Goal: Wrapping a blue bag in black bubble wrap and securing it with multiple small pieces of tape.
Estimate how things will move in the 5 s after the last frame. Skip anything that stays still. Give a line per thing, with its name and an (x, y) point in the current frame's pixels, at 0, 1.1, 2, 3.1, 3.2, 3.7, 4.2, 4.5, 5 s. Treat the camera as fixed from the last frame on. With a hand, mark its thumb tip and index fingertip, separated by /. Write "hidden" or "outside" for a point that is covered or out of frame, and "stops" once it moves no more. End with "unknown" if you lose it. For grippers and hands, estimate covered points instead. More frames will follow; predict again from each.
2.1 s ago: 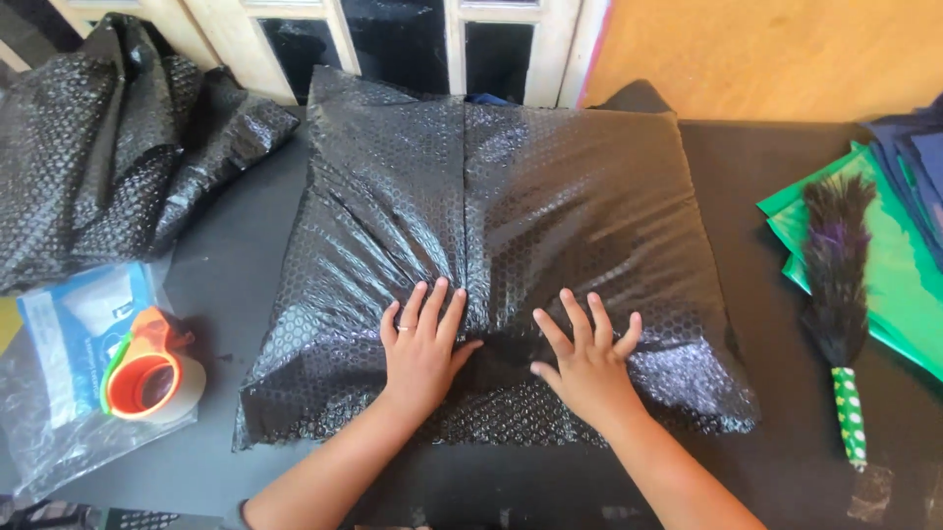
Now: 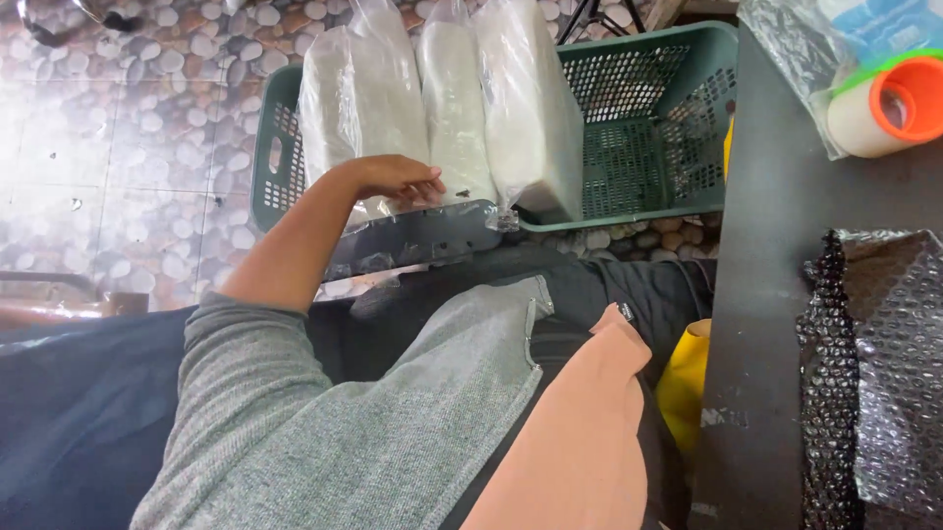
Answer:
black bubble wrap parcel with blue bag inside: (884, 383) (884, 383) (884, 383) (884, 383) (884, 383) (884, 383) outside outside outside
small piece of clear tape: (449, 196) (778, 186) outside outside outside outside stops
left hand: (443, 170)/(444, 189) (751, 141)/(749, 142) outside outside outside outside (893, 481)/outside outside (871, 524)/outside

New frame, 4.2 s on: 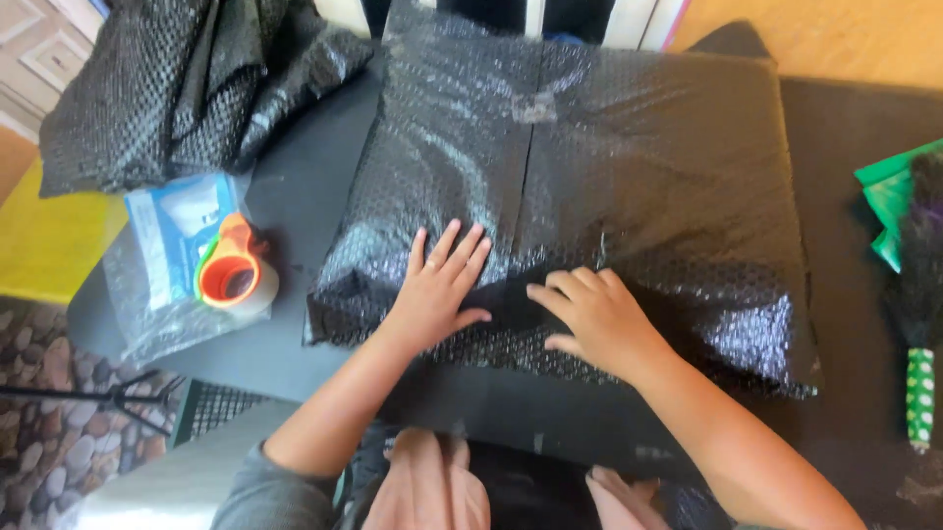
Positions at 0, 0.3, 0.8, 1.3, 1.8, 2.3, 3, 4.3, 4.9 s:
black bubble wrap parcel with blue bag inside: (567, 203) (568, 203) (566, 190) (567, 189) (569, 185) (573, 185) (573, 183) (471, 200) (504, 192)
left hand: (484, 320)/(490, 243) (491, 301)/(499, 264) (518, 336)/(521, 290) (523, 389)/(521, 292) (523, 329)/(511, 280) (511, 309)/(505, 276) (516, 267)/(495, 266) outside outside
right hand: (549, 343)/(536, 294) (531, 299)/(538, 300) (519, 327)/(519, 297) (545, 367)/(551, 352) (559, 272)/(558, 273) (566, 269)/(563, 269) (558, 259)/(558, 257) (528, 313)/(525, 249) unknown

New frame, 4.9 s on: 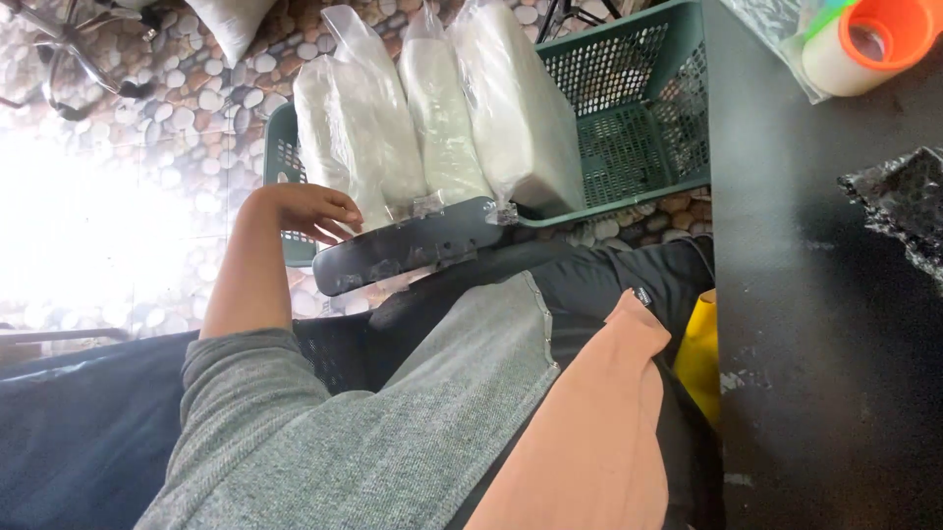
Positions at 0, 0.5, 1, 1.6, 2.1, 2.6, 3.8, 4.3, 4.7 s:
small piece of clear tape: (361, 233) (356, 169) outside outside outside outside stops
left hand: (362, 218)/(363, 222) (359, 170)/(352, 165) outside outside outside outside (809, 412)/(854, 429) (834, 471)/(920, 474) (915, 436)/outside

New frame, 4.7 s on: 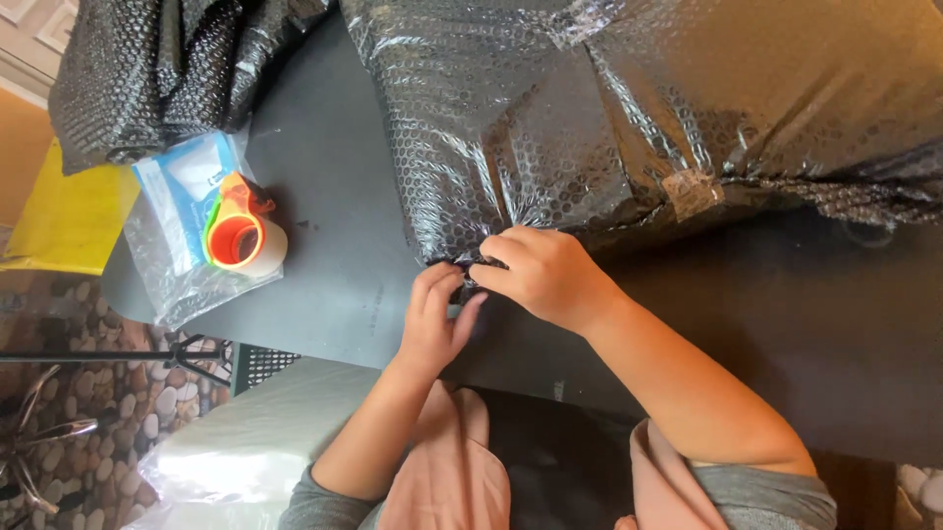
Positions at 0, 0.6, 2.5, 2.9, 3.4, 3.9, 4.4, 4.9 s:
black bubble wrap parcel with blue bag inside: (641, 110) (619, 87) hidden (575, 91) (610, 60) (611, 57) (586, 64) (587, 77)
small piece of clear tape: hidden hidden outside (442, 275) (451, 208) (448, 218) (330, 97) (330, 97)
left hand: (483, 297)/(463, 277) (444, 243)/(430, 246) outside (431, 282)/(415, 273) (469, 227)/(420, 187) (463, 231)/(435, 184) (373, 186)/(388, 146) (657, 300)/(661, 311)
right hand: (487, 259)/(485, 274) (490, 280)/(466, 254) unknown

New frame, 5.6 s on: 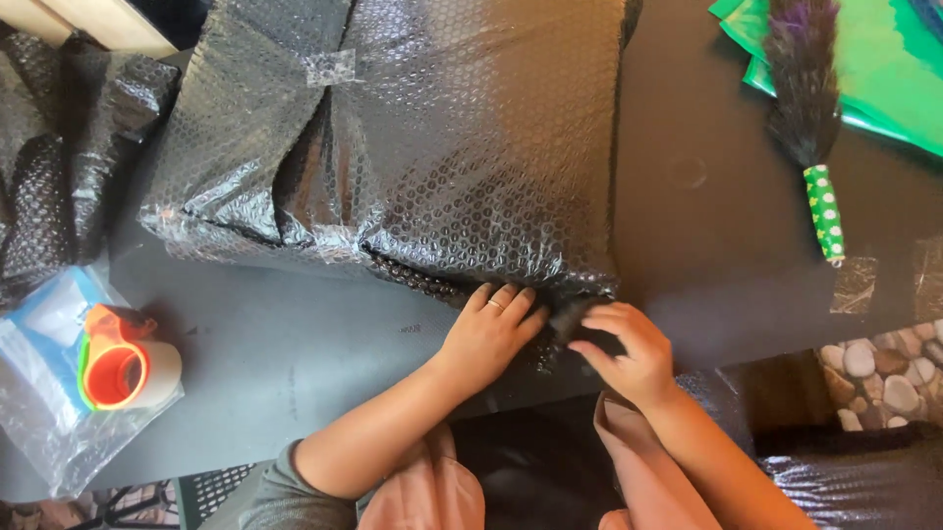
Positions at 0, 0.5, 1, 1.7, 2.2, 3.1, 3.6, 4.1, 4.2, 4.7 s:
black bubble wrap parcel with blue bag inside: (405, 140) (405, 129) (398, 129) hidden hidden (438, 173) (402, 127) (404, 123) stops
small piece of clear tape: hidden hidden hidden hidden outside (473, 364) (546, 262) (558, 255) (558, 258) hidden
left hand: (528, 323)/(542, 312) (542, 327)/(536, 328) (552, 279)/(545, 268) outside outside (447, 380)/(430, 369) (533, 268)/(519, 221) (542, 252)/(548, 236) (546, 249)/(549, 235) (584, 299)/(553, 245)
right hand: (573, 339)/(584, 321) (545, 327)/(539, 302) (556, 283)/(578, 268) unknown

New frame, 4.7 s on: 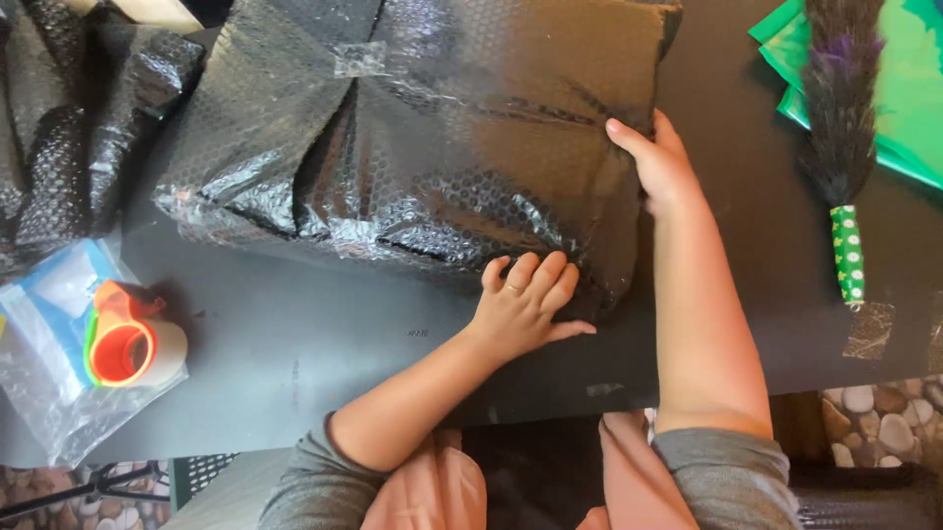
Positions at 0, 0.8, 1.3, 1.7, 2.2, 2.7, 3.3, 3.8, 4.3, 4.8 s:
black bubble wrap parcel with blue bag inside: (427, 132) (535, 185) (494, 206) (475, 189) (479, 195) (477, 190) (463, 173) (475, 176) (476, 193) (476, 200)
left hand: (597, 333)/(570, 275) (534, 435)/(556, 407) (302, 343)/(258, 292) (354, 328)/(301, 262) (501, 321)/(539, 313) (483, 316)/(491, 308) (446, 236)/(452, 199) (484, 340)/(499, 337) (518, 354)/(521, 347) (514, 321)/(518, 321)
right hand: (606, 125)/(634, 110) (786, 187)/(790, 207) (394, 478)/(358, 413) (613, 335)/(594, 260) (513, 394)/(495, 362) (505, 398)/(509, 386) (491, 309)/(469, 294) (494, 314)/(498, 280) (596, 291)/(598, 277) (537, 297)/(523, 296)

